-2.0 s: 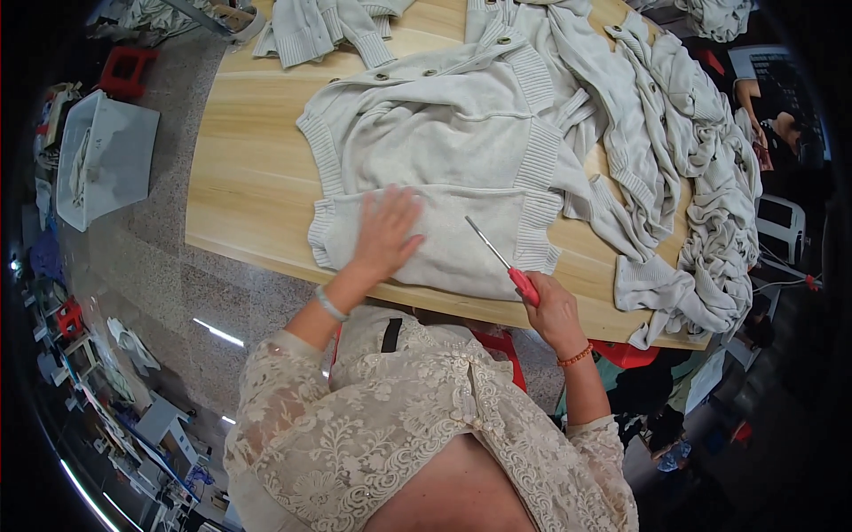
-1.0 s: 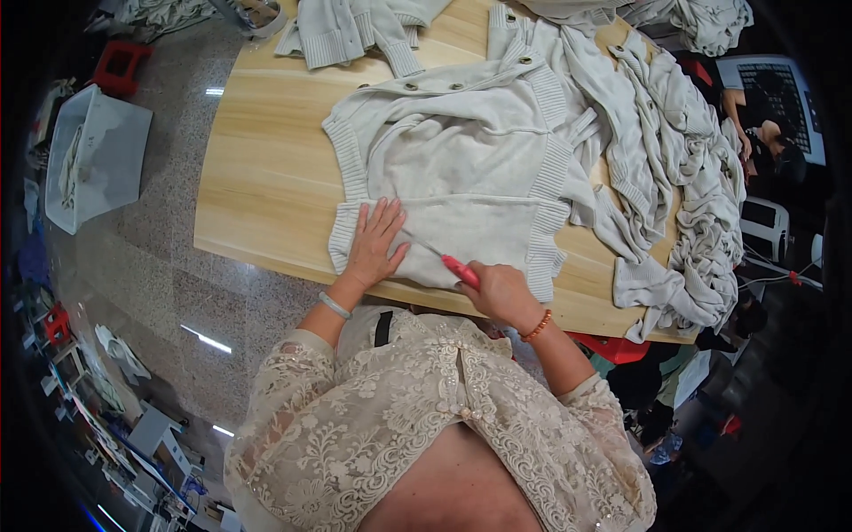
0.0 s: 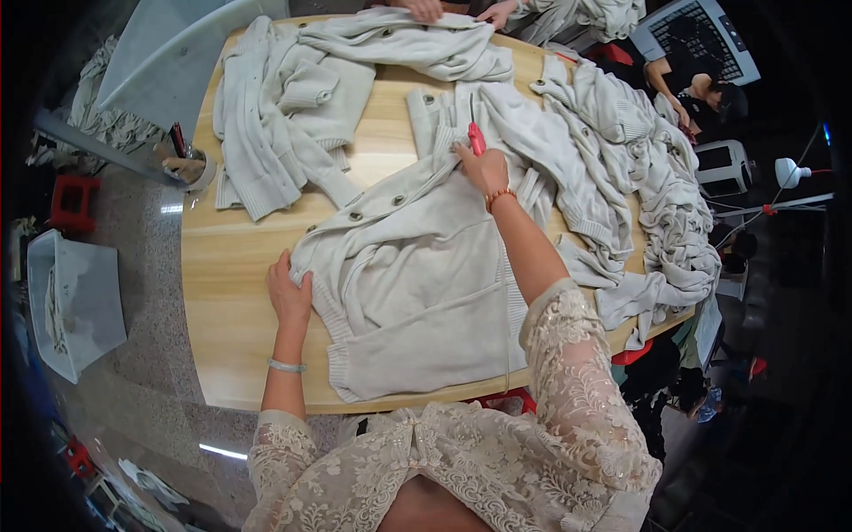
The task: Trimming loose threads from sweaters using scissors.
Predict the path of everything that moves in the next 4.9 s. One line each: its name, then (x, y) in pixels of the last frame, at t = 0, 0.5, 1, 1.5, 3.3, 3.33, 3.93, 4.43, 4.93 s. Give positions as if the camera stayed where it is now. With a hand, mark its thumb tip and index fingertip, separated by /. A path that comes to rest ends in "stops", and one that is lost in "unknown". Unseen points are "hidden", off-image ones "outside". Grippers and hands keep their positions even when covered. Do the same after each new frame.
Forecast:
red-handled tool with long metal tip: (475, 136) (590, 222) (501, 363) (447, 376) (522, 377) (522, 377) (548, 370) (567, 365) (567, 363)
light grey buttoned cardigan: (419, 286) (434, 293) (441, 307) (437, 302) (438, 295) (438, 294) (446, 294) stops
left hand: (308, 274)/(288, 252) (330, 350)/(332, 339) (367, 368)/(367, 358) (364, 370)/(363, 359) (473, 342)/(471, 332) (472, 342)/(470, 333) (502, 334)/(505, 324) (531, 323)/(537, 312) (538, 326)/(539, 319)
right hand: (460, 149)/(474, 170) (570, 245)/(577, 254) (516, 366)/(510, 356) (456, 390)/(462, 379) (526, 391)/(533, 387) (526, 391)/(532, 387) (547, 384)/(551, 379) (564, 376)/(567, 374) (568, 376)/(571, 371)

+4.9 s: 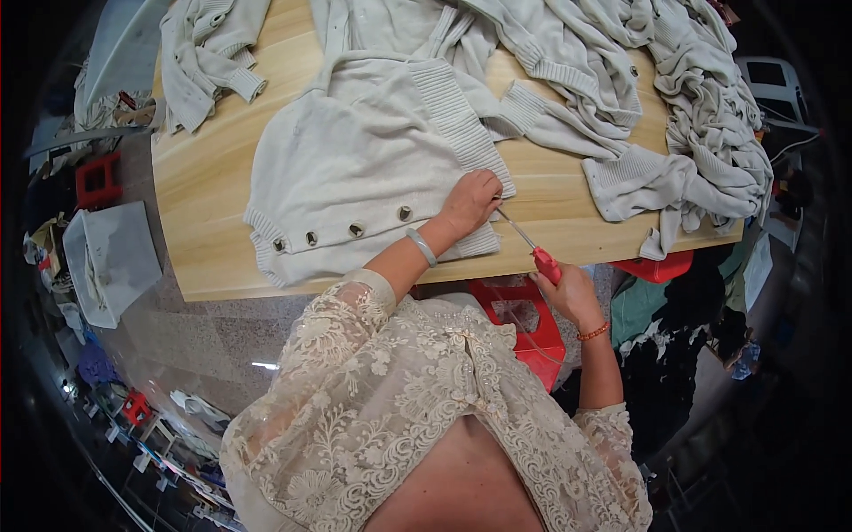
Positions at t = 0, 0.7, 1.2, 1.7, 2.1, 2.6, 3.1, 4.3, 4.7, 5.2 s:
red-handled tool with long metal tip: (541, 258) (536, 250) (431, 203) (294, 257) (325, 188) (486, 134) (491, 171) (463, 155) (528, 200) (525, 148)
light grey buttoned cardigan: (373, 166) (363, 166) (356, 178) (148, 286) (136, 125) (209, 55) stops
light grey buttoned cardigan: (393, 29) (393, 29) (393, 29) (393, 29) (393, 29) (393, 29) (391, 104) (348, 190) (382, 209) (380, 199)
left hand: (500, 203)/(497, 193) (355, 218)/(306, 206) (297, 248)/(290, 234) (57, 330)/(48, 293) unknown
right hand: (538, 275)/(548, 270) (530, 262)/(538, 255) (446, 216)/(444, 190) (311, 269)/(292, 254) (337, 203)/(341, 194) (470, 146)/(496, 164) (481, 182)/(505, 196) (474, 193)/(468, 147) (521, 219)/(535, 211) (510, 164)/(525, 170)

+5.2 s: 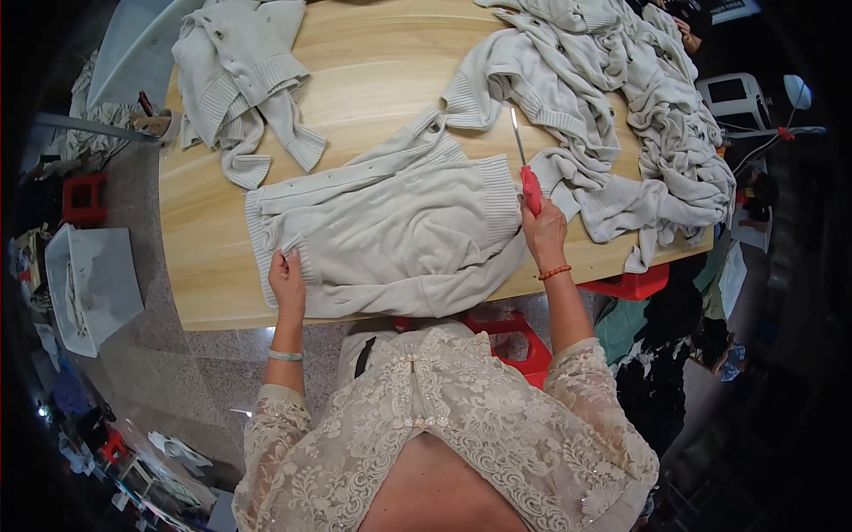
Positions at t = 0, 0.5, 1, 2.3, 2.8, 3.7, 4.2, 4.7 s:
red-handled tool with long metal tip: (528, 182) (495, 151) (488, 151) (484, 217) (474, 214) (462, 226) (351, 276) (426, 173)
light grey buttoned cardigan: (393, 233) (375, 233) (367, 230) (373, 211) (362, 202) (339, 203) stops
left hand: (293, 250)/(296, 255) (283, 267)/(288, 267) (281, 271)/(284, 269) (468, 213)/(463, 179) (480, 207)/(475, 172) (395, 240)/(373, 203) (327, 236)/(312, 217) (297, 230)/(293, 217)
right hand: (518, 196)/(528, 202) (489, 171)/(502, 170) (479, 173)/(495, 174) (487, 233)/(491, 215) (478, 232)/(486, 214) (470, 239)/(477, 226) (374, 287)/(381, 268) (421, 194)/(448, 197)

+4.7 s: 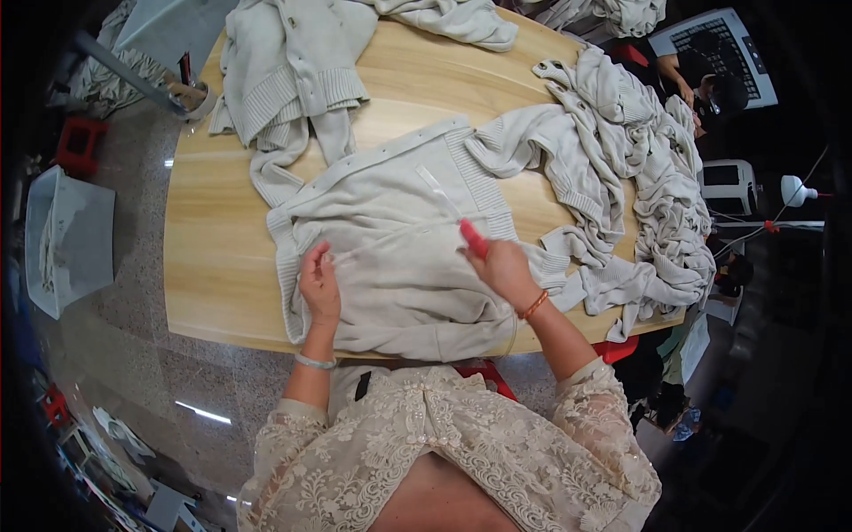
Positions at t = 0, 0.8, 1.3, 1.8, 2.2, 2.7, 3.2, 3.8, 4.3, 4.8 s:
red-handled tool with long metal tip: (470, 234) (464, 105) (575, 238) (465, 328) (432, 341) (454, 341) (489, 338) (513, 329) (530, 328) (538, 330)
light grey buttoned cardigan: (399, 246) (394, 247) (423, 280) (414, 285) (416, 284) (413, 279) (418, 276) (420, 276) (425, 271) (435, 271)
left hand: (324, 256)/(321, 242) (289, 235)/(280, 211) (321, 306)/(328, 292) (350, 329)/(350, 318) (350, 323)/(347, 314) (389, 313)/(386, 303) (421, 298)/(422, 289) (457, 282)/(458, 268) (488, 272)/(492, 255) (506, 264)/(514, 250)
right hand: (463, 254)/(484, 260) (461, 128)/(471, 130) (568, 252)/(577, 255) (479, 341)/(477, 325) (446, 355)/(447, 340) (467, 356)/(473, 343) (493, 354)/(502, 344) (515, 346)/(521, 340) (527, 343)/(533, 337) (535, 341)/(539, 335)

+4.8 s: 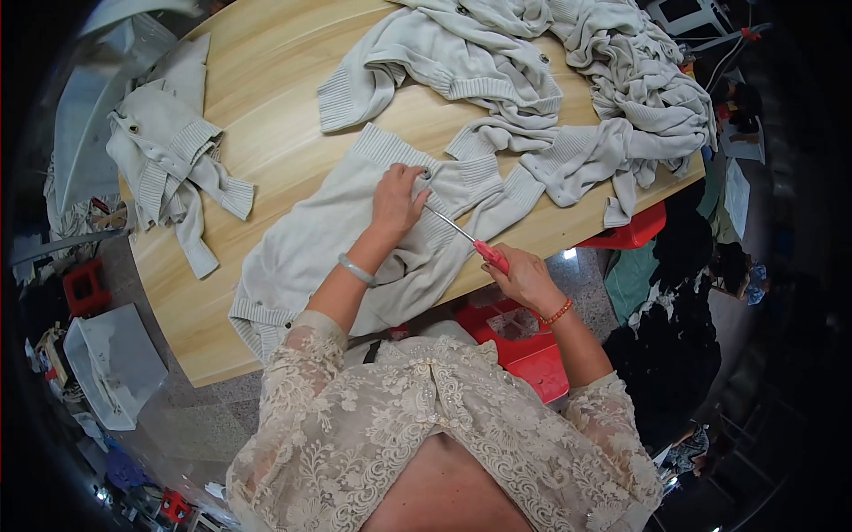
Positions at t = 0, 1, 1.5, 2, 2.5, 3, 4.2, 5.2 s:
red-handled tool with long metal tip: (487, 253) (490, 227) (410, 220) (343, 244) (372, 221) (477, 264) (491, 186) hidden
light grey buttoned cardigan: (349, 239) (342, 252) (353, 248) (172, 300) (152, 126) (167, 132) stops
light grey buttoned cardigan: (446, 60) (446, 60) (446, 60) (446, 60) (446, 60) (446, 60) (376, 204) (590, 163)
left hand: (423, 195)/(421, 178) (335, 248)/(287, 231) (295, 302)/(277, 287) (145, 345)/(115, 279) (75, 116)/(57, 114) (458, 132)/(476, 97) (360, 294)/(369, 285) (579, 250)/(589, 244)
right hand: (487, 267)/(494, 257) (488, 244)/(495, 237) (418, 234)/(418, 221) (356, 252)/(354, 241) (378, 236)/(401, 239) (476, 279)/(481, 270) (476, 209)/(495, 202) unknown

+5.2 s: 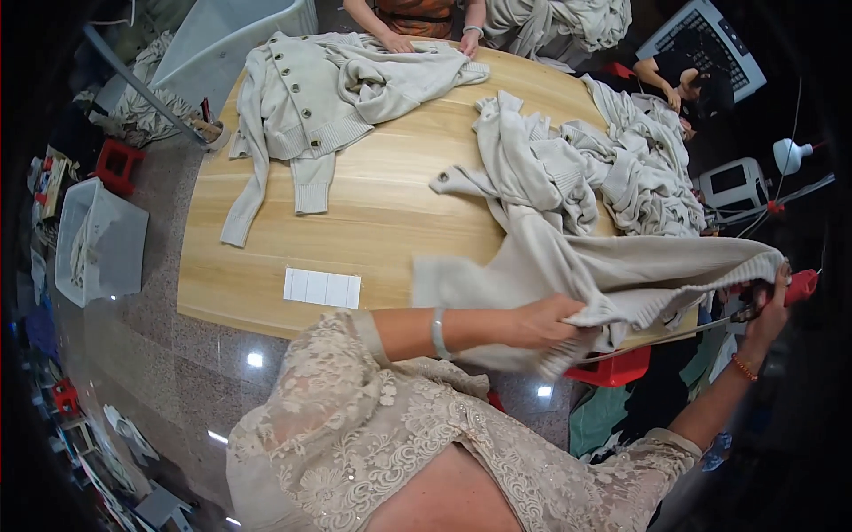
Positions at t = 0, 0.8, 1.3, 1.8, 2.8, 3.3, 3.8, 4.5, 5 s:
red-handled tool with long metal tip: (796, 286) hidden hidden (647, 312) (788, 190) (436, 202) (422, 276) (549, 357) (561, 303)
light grey buttoned cardigan: (599, 286) (556, 108) (593, 204) (498, 267) (590, 266) (453, 209) (436, 216) (415, 242) (430, 242)
right hand: (779, 270)/(773, 273) (812, 162)/(808, 159) (806, 272)/(804, 275) (626, 315)/(622, 329) (760, 187)/(756, 198) (434, 235)/(434, 229) (420, 299)/(422, 283) (526, 376)/(531, 367) (561, 314)/(570, 309)

